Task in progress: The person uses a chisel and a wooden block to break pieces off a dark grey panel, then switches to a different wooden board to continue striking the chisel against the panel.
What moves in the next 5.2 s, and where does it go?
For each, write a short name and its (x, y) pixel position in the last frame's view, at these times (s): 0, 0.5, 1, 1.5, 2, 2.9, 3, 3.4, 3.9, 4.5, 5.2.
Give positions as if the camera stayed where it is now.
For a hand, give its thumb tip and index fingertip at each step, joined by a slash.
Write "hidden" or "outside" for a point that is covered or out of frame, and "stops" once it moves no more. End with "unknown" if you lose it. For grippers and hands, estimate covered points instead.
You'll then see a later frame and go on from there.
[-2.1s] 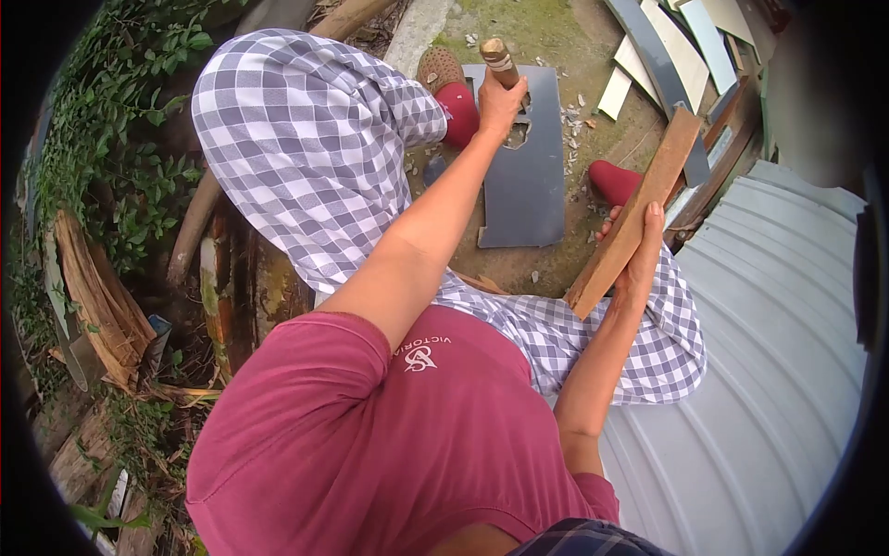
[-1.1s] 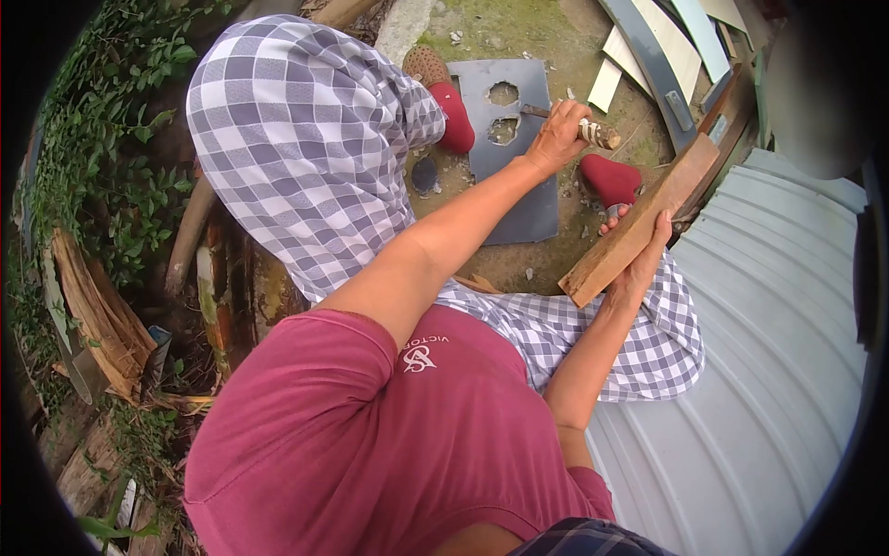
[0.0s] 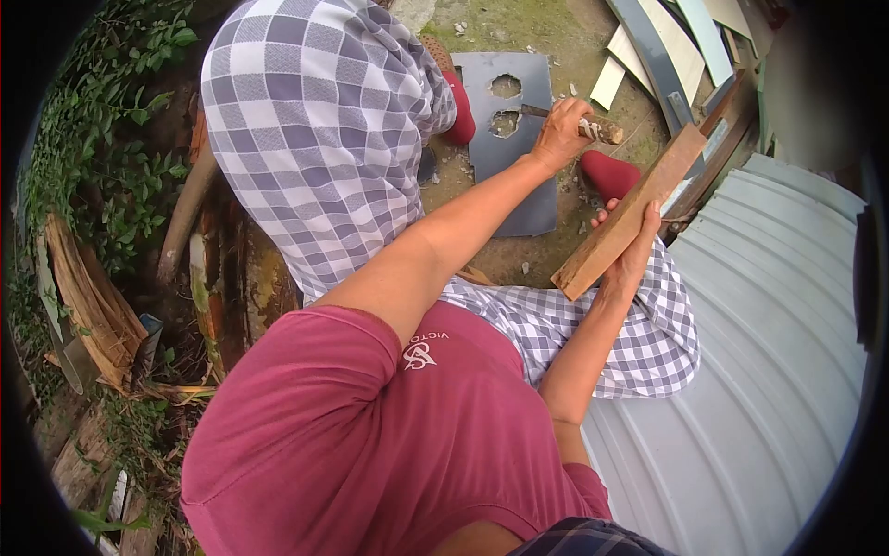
long wooden block: (632, 213) (627, 208) (625, 207) (624, 207) (622, 205) (603, 188) (605, 184) (700, 244) (746, 288) (751, 302) (740, 302)
right hand: (655, 203)/(631, 196) (647, 198)/(627, 194) (646, 195)/(620, 192) (648, 196)/(618, 193) (645, 194)/(615, 192) (606, 187)/(624, 182) (607, 182)/(624, 175) (714, 253)/(705, 224) (771, 306)/(758, 257) (780, 325)/(768, 277) (759, 320)/(750, 271)

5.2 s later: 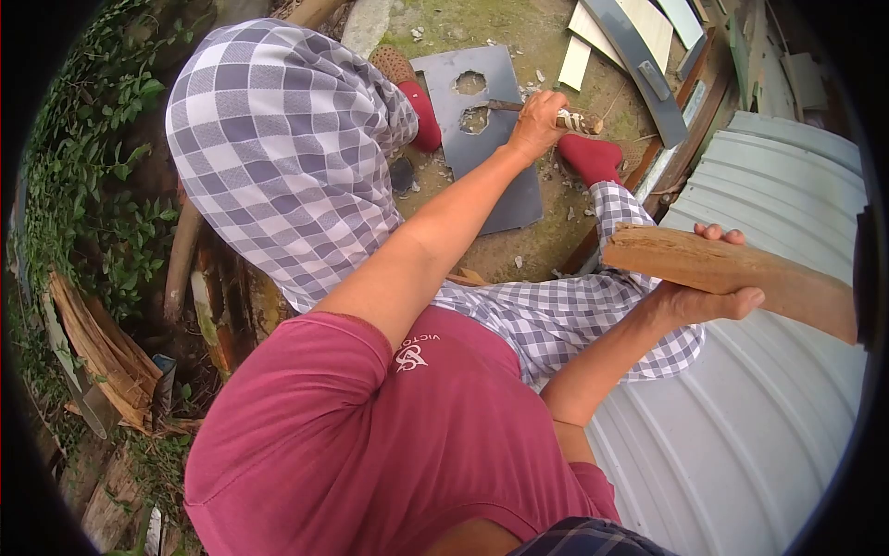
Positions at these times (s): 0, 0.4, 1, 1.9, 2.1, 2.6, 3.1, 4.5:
chisel with wrapped wooden handle: (549, 117) (544, 115) (545, 112) (526, 89) (466, 62) (440, 41) (469, 49) (504, 43)
long wooden block: (733, 271) (641, 192) (648, 189) (608, 195) (616, 189) (619, 192) (618, 191) (546, 55)
left hand: (569, 124)/(565, 103) (567, 123)/(563, 104) (565, 119)/(561, 103) (543, 95)/(532, 75) (485, 53)/(463, 47) (450, 21)/(419, 17) (489, 37)/(452, 27) (516, 45)/(493, 29)
right hand: (756, 288)/(741, 237) (656, 194)/(646, 182) (664, 185)/(654, 174) (630, 185)/(617, 181) (634, 181)/(618, 176) (643, 183)/(623, 175) (644, 182)/(618, 175) (519, 34)/(554, 33)

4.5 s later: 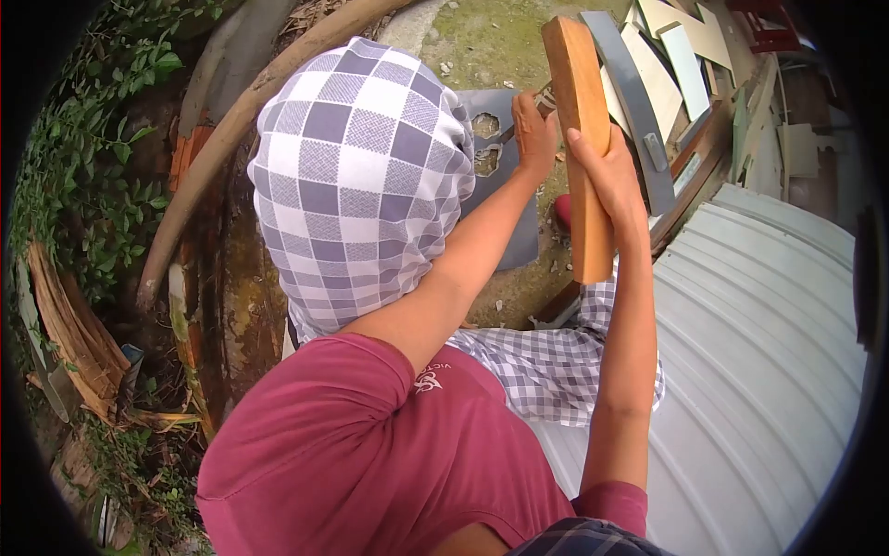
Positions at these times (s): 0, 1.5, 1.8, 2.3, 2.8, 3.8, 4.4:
chisel with wrapped wooden handle: (539, 108) (546, 124) (551, 125) (540, 108) (552, 122) stops
long wooden block: (586, 146) (608, 240) (639, 234) (590, 196) (617, 164) (738, 140) (636, 225)
left hand: (549, 113)/(533, 93) (558, 128)/(545, 106) (563, 131)/(552, 110) (554, 114)/(540, 95) (561, 127)/(552, 108) stops
right hand: (572, 126)/(595, 123) (616, 231)/(605, 231) (651, 227)/(640, 223) (602, 163)/(586, 188) (654, 128)/(634, 146) (742, 119)/(707, 113) (652, 218)/(613, 208)

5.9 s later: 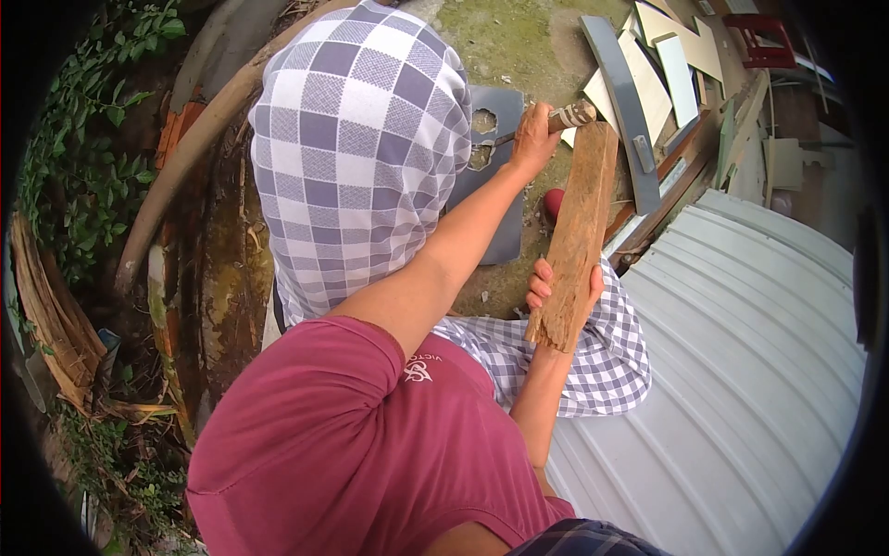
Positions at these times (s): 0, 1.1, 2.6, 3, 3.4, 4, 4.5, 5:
chisel with wrapped wooden handle: (547, 125) (552, 127) (552, 127) (502, 83) (502, 82) (513, 83) (531, 82) (532, 87)
long wooden block: (578, 236) (750, 237) (598, 261) (596, 263) (592, 258) (591, 253) (692, 100) (686, 112)
left hand: (558, 130)/(550, 110) (559, 133)/(553, 114) (560, 133)/(552, 113) (520, 84)/(500, 71) (517, 84)/(496, 65) (529, 88)/(506, 70) (544, 90)/(525, 75) (545, 94)/(526, 79)
right hand: (602, 268)/(560, 246) (758, 276)/(721, 221) (616, 279)/(583, 264) (614, 280)/(579, 266) (610, 275)/(577, 263) (607, 267)/(573, 258) (684, 98)/(690, 97) (683, 71)/(659, 85)

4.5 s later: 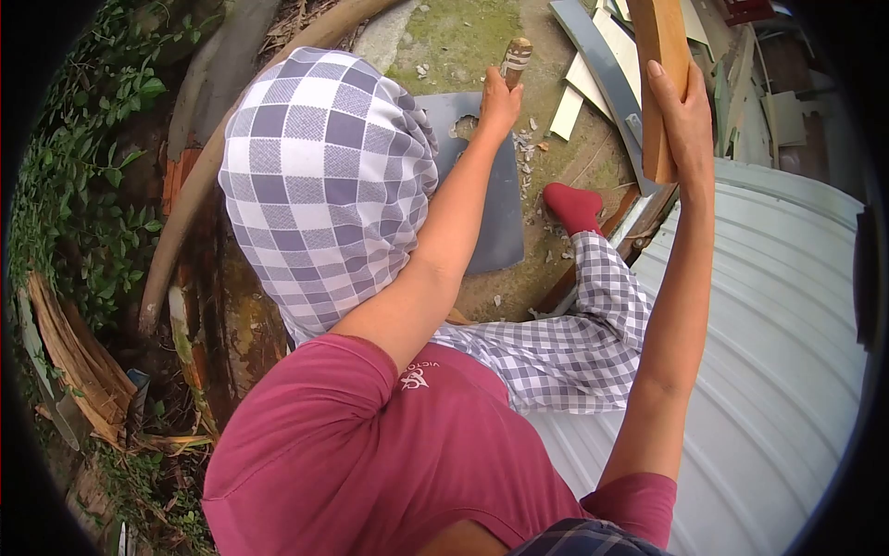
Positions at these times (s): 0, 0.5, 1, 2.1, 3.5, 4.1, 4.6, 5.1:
chisel with wrapped wooden handle: (507, 81) (509, 85) (479, 78) (485, 90) (523, 104) (522, 108) (543, 129) (543, 175)
long wooden block: (663, 69) (657, 84) (605, 152) (608, 235) (600, 138) (577, 136) (699, 262) (608, 297)
left hand: (521, 86)/(500, 74) (522, 90)/(502, 78) (496, 84)/(476, 75) (504, 91)/(482, 81) (528, 106)/(513, 94) (533, 114)/(517, 98) (546, 137)/(541, 116) (543, 184)/(557, 165)
right hand: (651, 69)/(662, 66) (642, 40)/(626, 60) (614, 167)/(596, 168) (619, 250)/(592, 248) (635, 142)/(609, 159) (591, 150)/(581, 154) (711, 298)/(676, 241) (628, 309)/(598, 288)

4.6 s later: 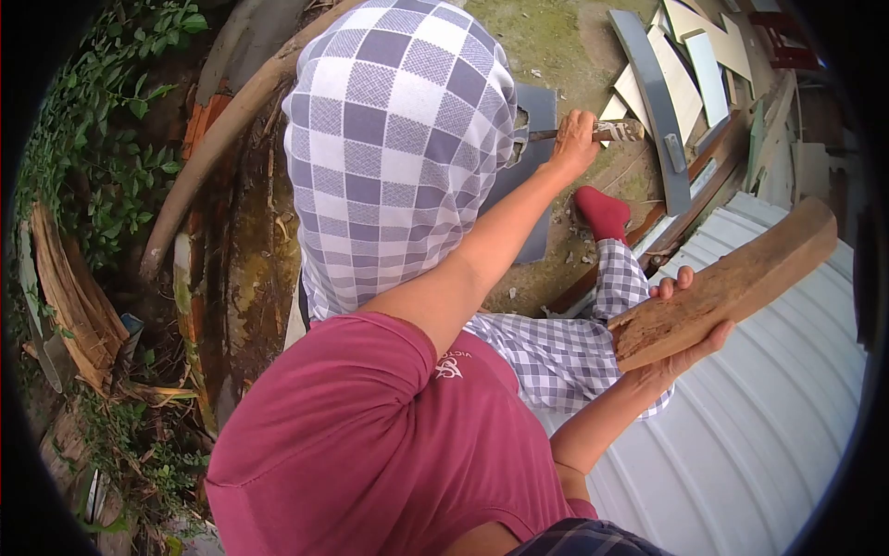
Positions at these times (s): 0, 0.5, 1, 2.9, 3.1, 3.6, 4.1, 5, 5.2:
chisel with wrapped wooden handle: (590, 133) (583, 178) (584, 164) (587, 155) (586, 156) (590, 155) (581, 131) (585, 149) (587, 149)
long wooden block: (728, 291) (630, 309) (619, 288) (607, 269) (606, 269) (640, 272) (580, 230) (599, 229) (616, 233)
left hand: (592, 141)/(591, 120) (582, 187)/(599, 171) (583, 174)/(595, 156) (586, 164)/(594, 146) (587, 165)/(594, 146) (588, 165)/(595, 147) (585, 137)/(583, 119) (588, 158)/(594, 141) (587, 158)/(597, 140)
right hand: (734, 326)/(708, 267) (648, 323)/(622, 298) (638, 300)/(606, 283) (621, 277)/(590, 271) (621, 277)/(590, 271) (644, 283)/(620, 267) (586, 236)/(567, 234) (602, 238)/(587, 233) (612, 246)/(599, 239)

